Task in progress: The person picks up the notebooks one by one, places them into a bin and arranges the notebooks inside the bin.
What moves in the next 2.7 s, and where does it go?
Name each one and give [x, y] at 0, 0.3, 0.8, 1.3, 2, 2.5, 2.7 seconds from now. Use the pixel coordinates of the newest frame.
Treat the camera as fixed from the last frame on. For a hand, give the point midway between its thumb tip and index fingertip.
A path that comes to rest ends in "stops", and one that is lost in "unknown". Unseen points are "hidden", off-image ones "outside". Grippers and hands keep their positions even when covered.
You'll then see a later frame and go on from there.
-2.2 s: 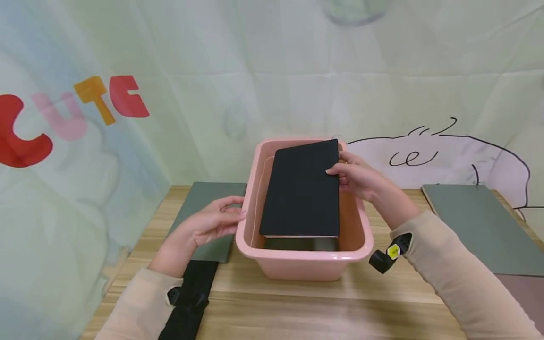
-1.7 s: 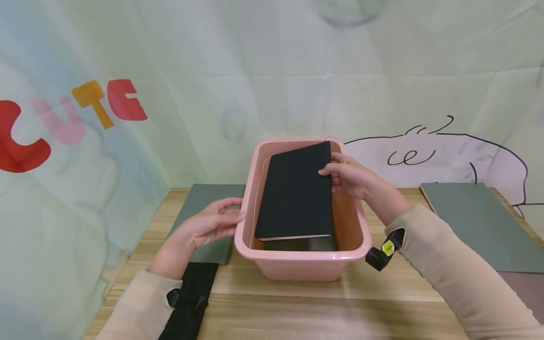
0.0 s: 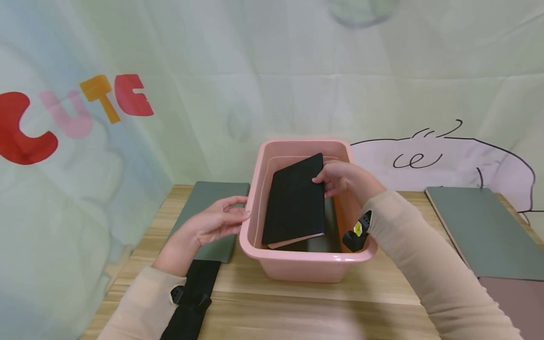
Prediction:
black notebook: [296, 202] [296, 207] [302, 212] [305, 215] [299, 223] stops
right hand: [302, 178] [301, 182] [303, 188] [311, 185] [307, 182] [303, 165] unknown

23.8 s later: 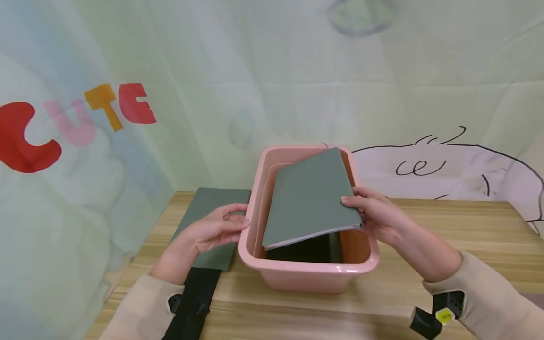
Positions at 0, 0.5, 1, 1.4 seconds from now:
gray-green notebook: [310, 199] [309, 200] [303, 200] [301, 206]
right hand: [329, 194] [324, 192] [315, 193] [313, 199]

